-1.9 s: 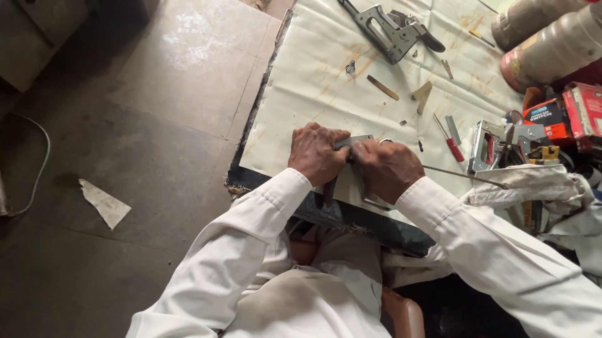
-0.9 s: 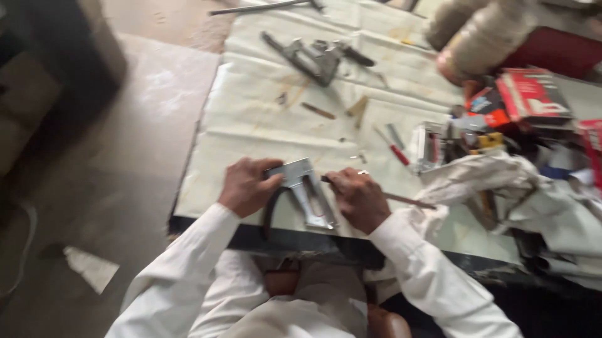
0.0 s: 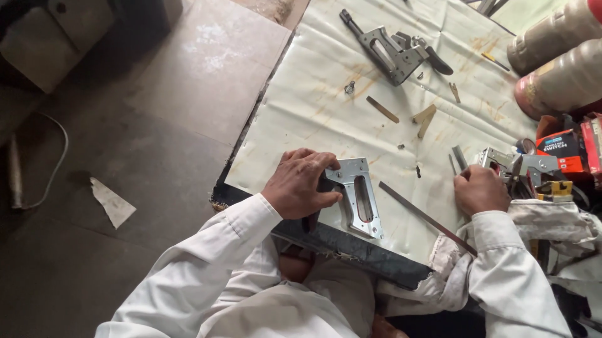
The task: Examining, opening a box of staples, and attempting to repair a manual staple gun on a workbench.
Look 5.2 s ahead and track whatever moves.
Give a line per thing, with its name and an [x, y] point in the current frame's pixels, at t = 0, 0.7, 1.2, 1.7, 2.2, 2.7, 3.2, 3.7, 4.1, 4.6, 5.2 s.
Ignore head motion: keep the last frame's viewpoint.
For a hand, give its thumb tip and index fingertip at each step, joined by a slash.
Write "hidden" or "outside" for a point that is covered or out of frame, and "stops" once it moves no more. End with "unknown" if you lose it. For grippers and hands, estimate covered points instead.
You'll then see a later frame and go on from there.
small red-handled screwdriver: [455, 171] [359, 177] [338, 172] [330, 170] [336, 171] [333, 176] [346, 176] [349, 174] [346, 176] [344, 182] [346, 185]
left hand: [337, 199]/[333, 168] [326, 182]/[330, 155] [319, 169]/[332, 170] [320, 176]/[326, 170] [322, 171]/[330, 169] [327, 170]/[335, 166] [327, 169]/[337, 165] [329, 176]/[337, 169] [331, 172]/[339, 167] stops
right hand: [457, 178]/[463, 175] [369, 185]/[364, 175] [351, 181]/[346, 176] [346, 179]/[350, 176] [346, 176]/[342, 172] [353, 190]/[352, 182] [359, 186]/[359, 181] [356, 180]/[355, 176] [351, 180]/[358, 186] [348, 186]/[357, 195] [351, 190]/[360, 198]

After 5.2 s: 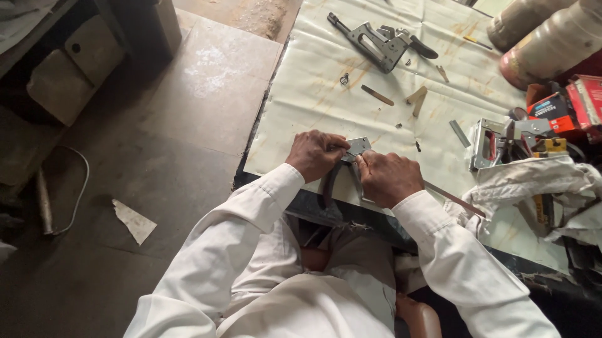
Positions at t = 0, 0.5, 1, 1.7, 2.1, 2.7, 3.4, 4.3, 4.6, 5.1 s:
silver staple gun with black handle: [353, 163] [351, 162] [353, 163] [350, 168] [354, 172] [354, 173] [354, 173] [346, 146] stops
small red-handled screwdriver: [354, 155] hidden hidden [353, 156] [361, 146] [430, 125] [431, 136] [407, 146] [418, 114] [374, 108]
left hand: [343, 150]/[347, 146] [344, 149]/[348, 146] [347, 149]/[350, 146] [342, 150]/[347, 147] [351, 143]/[352, 138] [363, 101]/[367, 100] [377, 95]/[374, 98] [345, 137]/[349, 142] [340, 138]/[347, 140] [338, 133]/[345, 137]
right hand: [359, 160]/[368, 168] [362, 159]/[371, 166] [360, 161]/[367, 170] [359, 161]/[365, 171] [364, 148]/[367, 159] [429, 124]/[420, 139] [433, 134]/[429, 138] [407, 137]/[397, 135] [432, 107]/[419, 105] [368, 103]/[364, 104]

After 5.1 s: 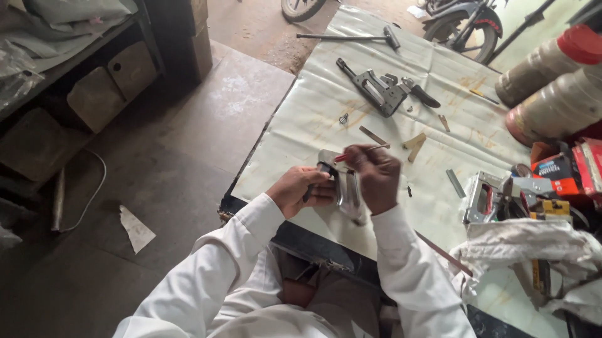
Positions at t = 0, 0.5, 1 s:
small red-handled screwdriver: [357, 153] [353, 152] [373, 158]
right hand: [352, 148]/[348, 148] [355, 151]/[350, 148] [376, 153]/[371, 152]

